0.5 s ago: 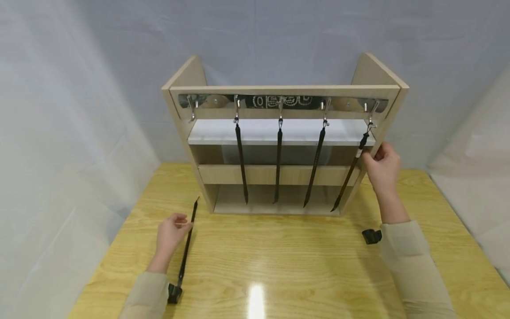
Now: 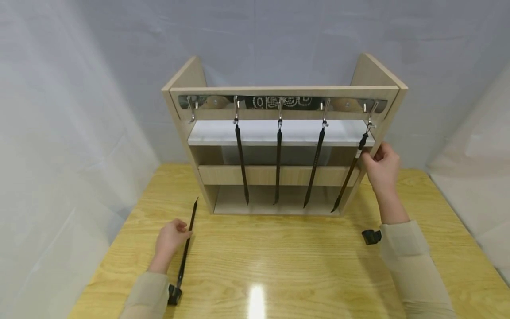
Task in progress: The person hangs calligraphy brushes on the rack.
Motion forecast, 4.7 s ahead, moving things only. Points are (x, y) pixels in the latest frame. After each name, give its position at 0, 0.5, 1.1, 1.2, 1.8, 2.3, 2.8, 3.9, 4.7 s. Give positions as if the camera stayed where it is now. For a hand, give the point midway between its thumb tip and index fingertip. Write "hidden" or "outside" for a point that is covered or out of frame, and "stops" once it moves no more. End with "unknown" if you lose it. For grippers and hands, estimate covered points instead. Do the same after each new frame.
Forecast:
dark calligraphy brush with hanging loop: (188, 241) (188, 241) (188, 241) (188, 241) (184, 239) (181, 229) (181, 217) (192, 191) (202, 180)
left hand: (185, 227) (186, 231) (185, 234) (185, 234) (181, 233) (178, 224) (178, 211) (191, 193) (200, 181)

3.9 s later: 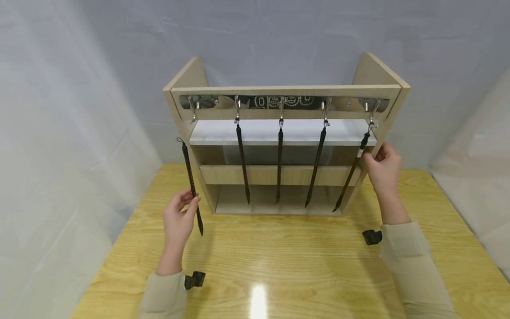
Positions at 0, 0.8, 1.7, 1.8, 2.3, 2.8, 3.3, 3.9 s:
dark calligraphy brush with hanging loop: (194, 191) (203, 179) (203, 179) (203, 179) (204, 180) (195, 179) stops
left hand: (192, 193) (202, 181) (201, 179) (201, 179) (203, 180) (195, 180) (196, 179) (192, 180)

